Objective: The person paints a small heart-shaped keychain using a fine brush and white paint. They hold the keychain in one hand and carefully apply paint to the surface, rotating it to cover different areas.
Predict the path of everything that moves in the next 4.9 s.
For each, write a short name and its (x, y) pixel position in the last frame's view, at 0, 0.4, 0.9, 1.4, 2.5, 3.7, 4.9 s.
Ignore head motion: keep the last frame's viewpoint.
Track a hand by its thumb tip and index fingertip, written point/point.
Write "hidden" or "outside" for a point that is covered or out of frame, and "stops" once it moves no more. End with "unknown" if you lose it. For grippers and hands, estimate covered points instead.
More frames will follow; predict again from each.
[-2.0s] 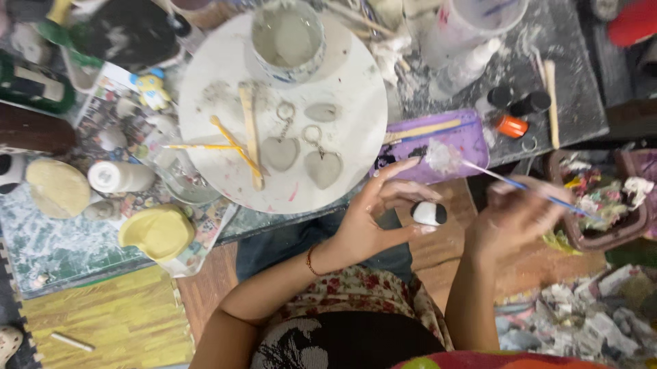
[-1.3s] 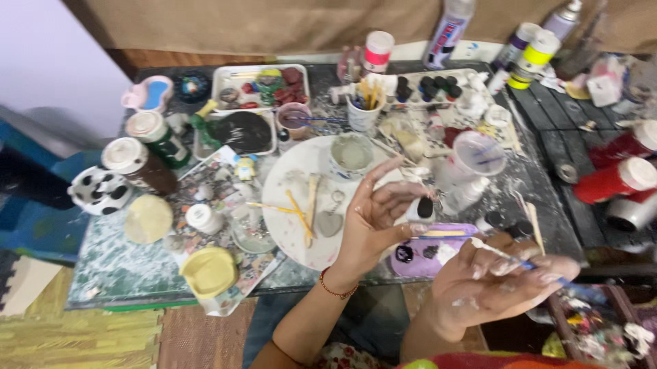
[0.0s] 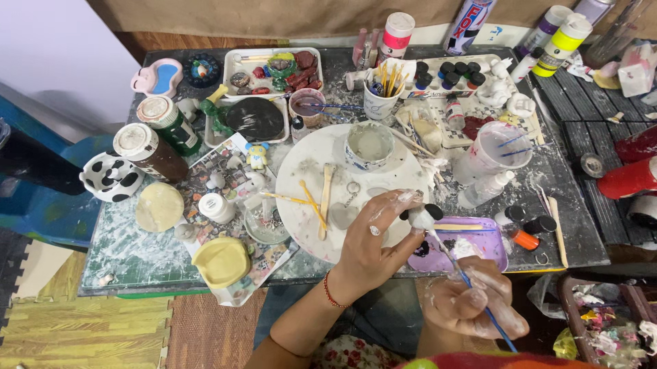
black and white clay keychain: (422, 216) (424, 215) (420, 215) (421, 215) (419, 212) (411, 211) (408, 210)
fine blue paintbrush: (472, 289) (474, 285) (470, 286) (463, 284) (459, 284) (449, 284) (460, 284)
left hand: (423, 231)/(404, 200) (425, 229)/(405, 202) (420, 224)/(392, 204) (417, 223)/(396, 211) (411, 219)/(385, 212) (408, 215)/(383, 204) (406, 214)/(385, 197)
right hand: (479, 291)/(499, 294) (481, 281)/(498, 288) (477, 286)/(506, 292) (468, 284)/(494, 290) (461, 275)/(487, 281) (442, 279)/(470, 289) (461, 279)/(482, 284)

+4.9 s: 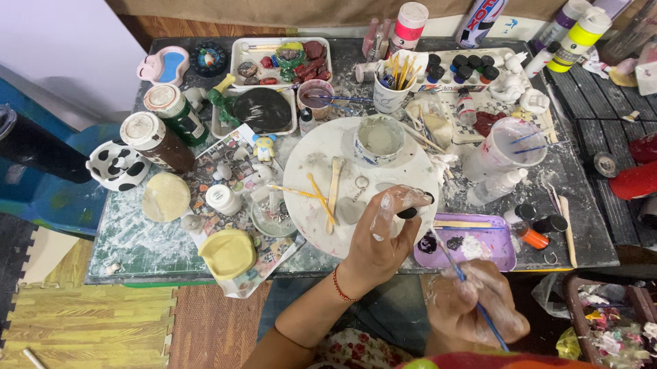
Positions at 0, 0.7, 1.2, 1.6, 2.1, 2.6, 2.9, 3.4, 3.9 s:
black and white clay keychain: (419, 208) (416, 207) (415, 207) (415, 206) (416, 205) (423, 204) (429, 205) stops
left hand: (415, 214)/(398, 194) (416, 212)/(391, 195) (415, 211)/(395, 190) (411, 211)/(396, 190) (415, 215)/(390, 187) (419, 219)/(400, 182) (422, 219)/(407, 185) stops
right hand: (471, 281)/(491, 288) (461, 268)/(484, 273) (455, 270)/(479, 274) (448, 277)/(470, 275) (452, 275)/(465, 272) (450, 273)/(456, 270) (452, 268)/(455, 268) (457, 265)/(454, 267) (461, 269)/(472, 271)

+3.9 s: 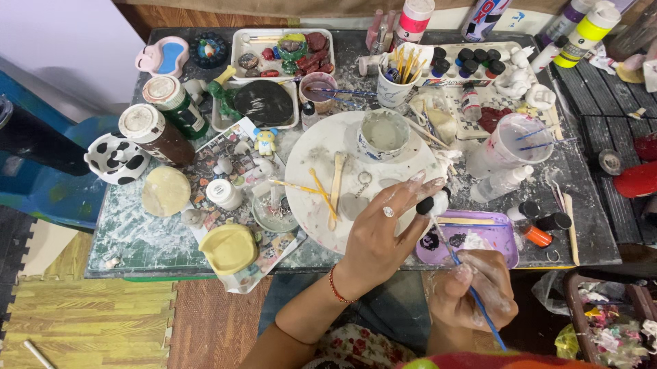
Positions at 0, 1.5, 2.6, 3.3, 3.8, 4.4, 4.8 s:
fine blue paintbrush: (469, 284) (478, 282) (474, 280) (485, 279) (497, 290) (502, 295) (484, 280)
right hand: (465, 266)/(476, 268) (476, 268)/(513, 274) (465, 258)/(504, 265) (480, 260)/(499, 264) (486, 258)/(486, 264) (492, 266)/(493, 274) (475, 255)/(489, 262)

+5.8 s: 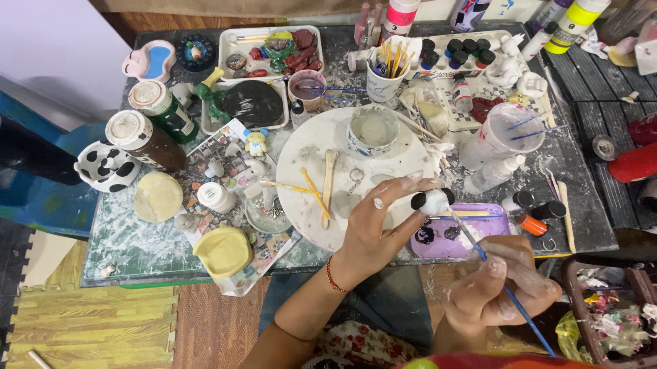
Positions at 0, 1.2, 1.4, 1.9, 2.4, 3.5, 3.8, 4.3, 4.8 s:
fine blue paintbrush: (500, 280) (507, 289) (505, 291) (505, 291) (486, 292) (478, 282) (473, 283) (476, 287) (496, 281)
left hand: (427, 213)/(411, 175) (430, 219)/(415, 180) (430, 218)/(411, 179) (428, 220)/(407, 177) (428, 223)/(407, 171) (421, 216)/(421, 193) stops
right hand: (501, 258)/(513, 265) (510, 266)/(517, 270) (510, 276)/(525, 275) (510, 277)/(517, 278) (492, 295)/(531, 291) (479, 274)/(500, 277) (471, 270)/(488, 272) (476, 271)/(502, 272) (493, 264)/(505, 266)

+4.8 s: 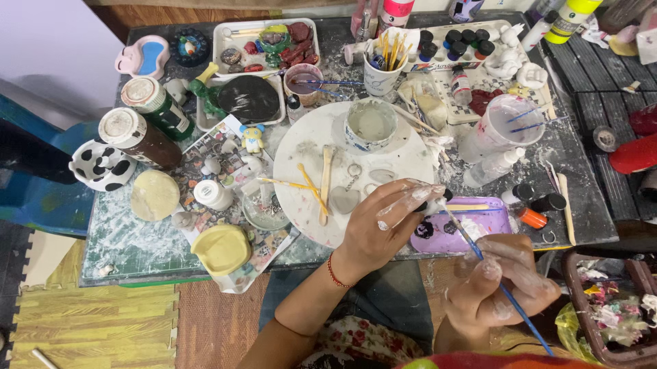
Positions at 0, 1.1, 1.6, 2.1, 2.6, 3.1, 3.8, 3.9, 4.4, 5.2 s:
black and white clay keychain: (434, 203) (437, 210) (436, 211) (432, 211) (430, 205) (435, 215) (432, 219) (432, 219) (436, 223) (431, 231)
fine blue paintbrush: (496, 277) (519, 291) (517, 287) (514, 285) (542, 285) (509, 247) (488, 237) (488, 237) (499, 242) (507, 258)
left hand: (420, 212)/(422, 192) (423, 220)/(425, 201) (425, 219)/(411, 200) (428, 218)/(410, 194) (429, 220)/(405, 172) (432, 235)/(414, 169) (428, 239)/(427, 175) (427, 240)/(428, 175) (427, 241)/(432, 179) (422, 244)/(424, 192)
right hand: (493, 260)/(505, 262) (523, 276)/(532, 277) (511, 269)/(521, 270) (514, 272)/(527, 268) (547, 294)/(555, 275) (454, 232)/(498, 240) (433, 238)/(476, 240) (435, 238)/(476, 241) (444, 240)/(486, 247) (444, 246)/(485, 257)

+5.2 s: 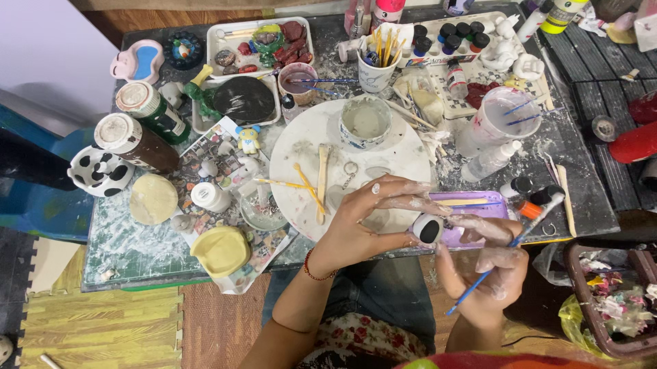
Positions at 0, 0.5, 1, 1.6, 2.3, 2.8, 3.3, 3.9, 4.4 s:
black and white clay keychain: (427, 229) (427, 234) (423, 224) (442, 222) (457, 218) (453, 219) (446, 210) (459, 212) (464, 210)
fine blue paintbrush: (504, 254) (498, 242) (571, 230) (579, 228) (571, 216) (563, 211) (560, 221) (578, 230) (580, 230)
left hand: (418, 242)/(418, 190) (414, 248)/(415, 193) (412, 239)/(412, 181) (393, 255)/(398, 165) (414, 211)/(386, 159) (437, 261)/(433, 167) (457, 259)/(444, 171) (407, 205)/(426, 140) (413, 199)/(410, 167)
right hand: (440, 243)/(481, 254) (452, 230)/(485, 244) (493, 213)/(543, 240) (486, 216)/(545, 244) (512, 198)/(550, 223) (515, 198)/(547, 219) (507, 190)/(544, 218) (530, 195)/(559, 222) (535, 197)/(558, 228)

